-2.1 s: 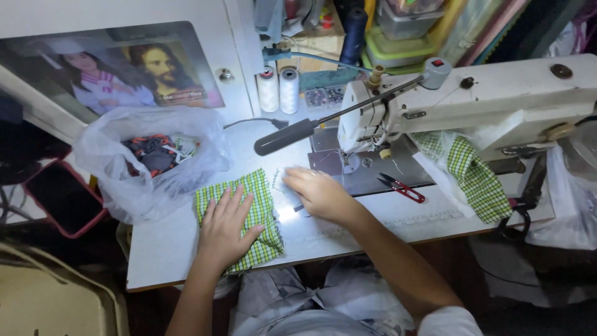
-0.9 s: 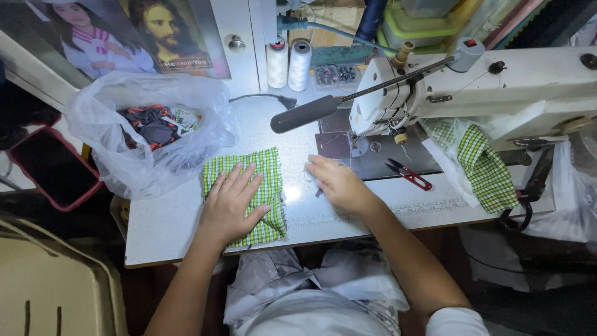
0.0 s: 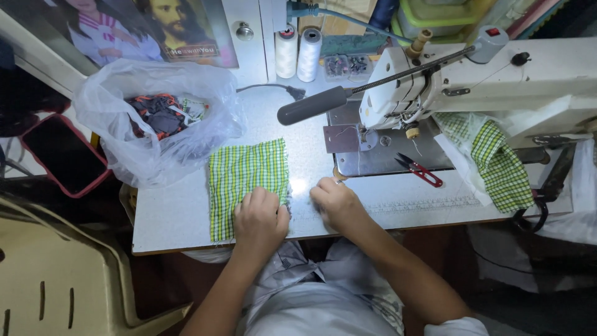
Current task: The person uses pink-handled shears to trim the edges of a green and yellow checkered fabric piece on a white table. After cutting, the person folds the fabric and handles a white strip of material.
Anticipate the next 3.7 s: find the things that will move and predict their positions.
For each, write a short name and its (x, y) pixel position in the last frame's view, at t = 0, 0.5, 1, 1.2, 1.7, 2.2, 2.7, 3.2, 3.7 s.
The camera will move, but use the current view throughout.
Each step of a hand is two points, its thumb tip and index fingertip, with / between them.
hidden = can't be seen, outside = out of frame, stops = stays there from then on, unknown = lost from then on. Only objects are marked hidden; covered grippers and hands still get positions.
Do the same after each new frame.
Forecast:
left hand: (281, 209)/(274, 216) (269, 201)/(265, 213) (273, 203)/(272, 213) (272, 205)/(273, 212) (285, 217)/(283, 193) (287, 219)/(284, 194) (290, 214)/(291, 190) (276, 206)/(283, 185) (282, 208)/(286, 187)
right hand: (317, 196)/(315, 202) (284, 198)/(280, 202) (294, 198)/(281, 194) (304, 203)/(294, 193) (296, 213)/(290, 204) (294, 203)/(286, 194) (299, 222)/(302, 206) (300, 221)/(297, 214) (308, 203)/(305, 197)

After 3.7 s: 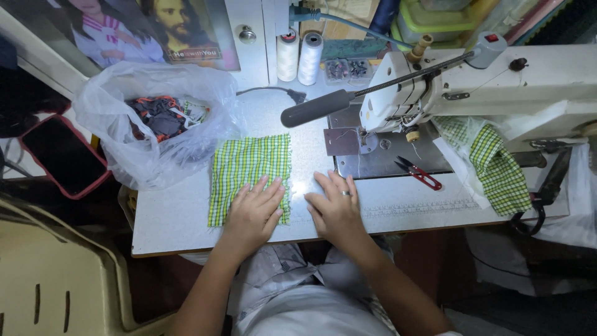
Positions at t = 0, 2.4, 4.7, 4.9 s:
left hand: (283, 210)/(287, 189) (274, 273)/(278, 261) (276, 266)/(272, 259) (276, 265)/(272, 259)
right hand: (309, 205)/(306, 199) outside (423, 163)/(422, 141) (381, 162)/(387, 142)

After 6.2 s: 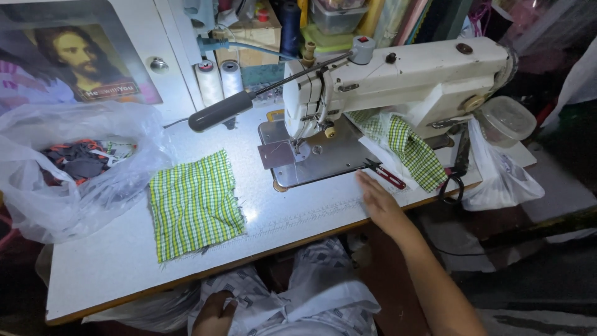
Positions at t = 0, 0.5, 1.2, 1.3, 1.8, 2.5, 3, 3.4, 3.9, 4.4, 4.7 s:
long white fabric strip: (308, 297) (308, 297) (308, 297) (308, 297) (308, 297) (308, 297) (308, 297) (308, 297) (269, 303) (250, 292) (261, 282)
left hand: (234, 300)/(233, 296) (232, 299)/(231, 296) (234, 299)/(232, 291) (243, 291)/(244, 284) (278, 251)/(293, 242) (47, 148)/(82, 148) (52, 172)/(6, 153) outside/(209, 324) (204, 317)/(200, 310) outside/(95, 335) (128, 308)/(104, 315)
right hand: (362, 193)/(353, 175) (316, 176)/(302, 166) (297, 237)/(295, 210) (302, 236)/(295, 213) (297, 264)/(281, 239) (99, 176)/(80, 162) (131, 150)/(126, 144) (288, 290)/(279, 289) (299, 308)/(297, 296) (351, 268)/(354, 267) (366, 279)/(365, 276)

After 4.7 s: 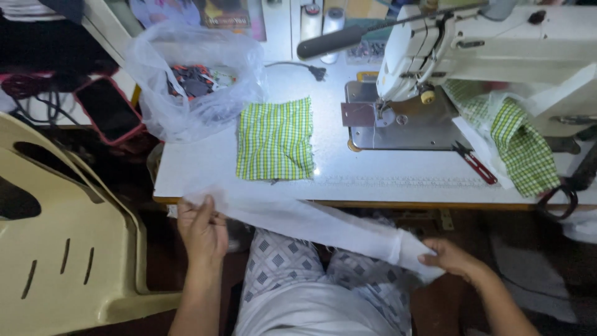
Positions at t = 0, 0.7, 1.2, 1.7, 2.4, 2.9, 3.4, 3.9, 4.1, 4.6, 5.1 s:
long white fabric strip: (312, 224) (342, 184) (350, 155) (343, 149) (341, 150) (339, 151) (341, 153) (313, 112) (321, 126) (328, 132) (335, 155)
left hand: (211, 196)/(194, 195) (317, 120)/(316, 95) (306, 80)/(310, 76) (308, 91)/(309, 94) (311, 94)/(314, 87) (307, 84)/(304, 68) (294, 81)/(285, 76) (290, 78)/(274, 64) (289, 76)/(274, 63) (288, 73)/(276, 62) (312, 93)/(301, 75)
right hand: (416, 258)/(415, 256) (346, 155)/(352, 121) (329, 105)/(324, 99) (324, 97)/(322, 96) (319, 99)/(324, 101) (313, 106)/(324, 88) (312, 113)/(321, 116) (303, 143)/(321, 132) (331, 170)/(338, 166) (354, 187)/(358, 193) (358, 223)/(361, 221)

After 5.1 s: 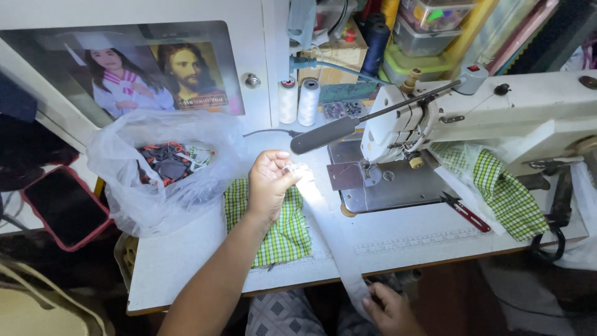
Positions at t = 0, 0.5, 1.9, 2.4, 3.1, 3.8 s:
green checkered fabric square: (274, 226) (274, 226) (274, 226) (273, 221) (290, 227) (289, 226)
left hand: (300, 174)/(286, 157) (302, 170)/(287, 155) (290, 166)/(279, 149) (290, 176)/(288, 168) (301, 174)/(297, 156) (297, 167)/(299, 167)
right hand: (365, 302)/(368, 297) (310, 211)/(316, 188) (306, 167)/(306, 166) (320, 163)/(319, 161) (309, 171)/(304, 166) (304, 169)/(305, 167)

